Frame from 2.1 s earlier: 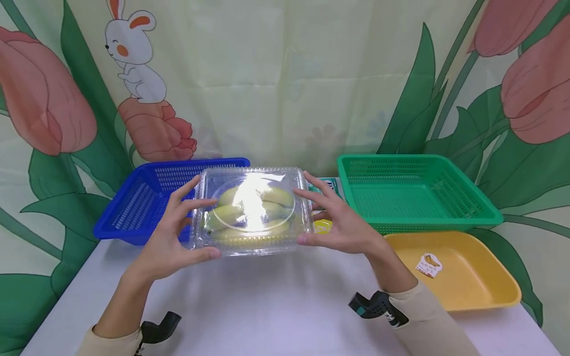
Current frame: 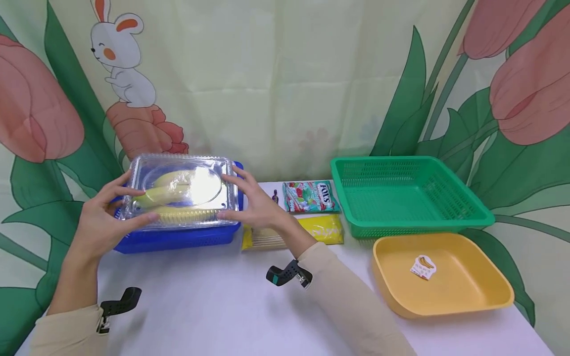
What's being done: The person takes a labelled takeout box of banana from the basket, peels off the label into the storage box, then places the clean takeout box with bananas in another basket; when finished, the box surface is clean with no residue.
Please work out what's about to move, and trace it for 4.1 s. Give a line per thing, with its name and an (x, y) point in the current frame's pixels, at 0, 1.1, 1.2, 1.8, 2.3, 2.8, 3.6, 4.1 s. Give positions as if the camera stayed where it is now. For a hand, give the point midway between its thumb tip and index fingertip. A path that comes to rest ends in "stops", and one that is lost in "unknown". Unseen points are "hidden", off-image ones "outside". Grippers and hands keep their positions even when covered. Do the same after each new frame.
clear plastic takeout box of bananas: (181, 192) (185, 203) (185, 203) (187, 207) stops
left hand: (148, 202) (156, 206) (157, 206) (159, 206) (161, 207) (166, 213) (162, 209) (173, 203)
right hand: (221, 195) (216, 208) (216, 210) (211, 206) (213, 205) (215, 207) (212, 209) (222, 208)

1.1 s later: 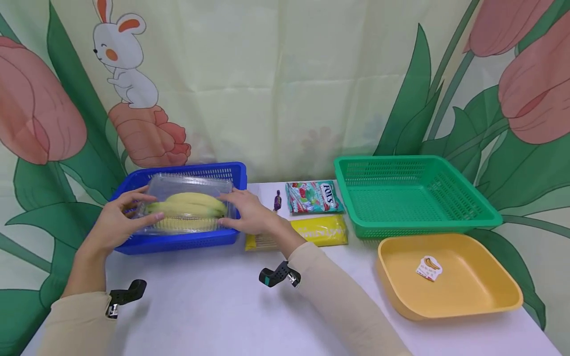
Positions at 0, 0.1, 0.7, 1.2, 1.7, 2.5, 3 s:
left hand: (158, 207) (159, 208) (162, 207) (163, 208) (169, 214) (164, 210) (176, 204)

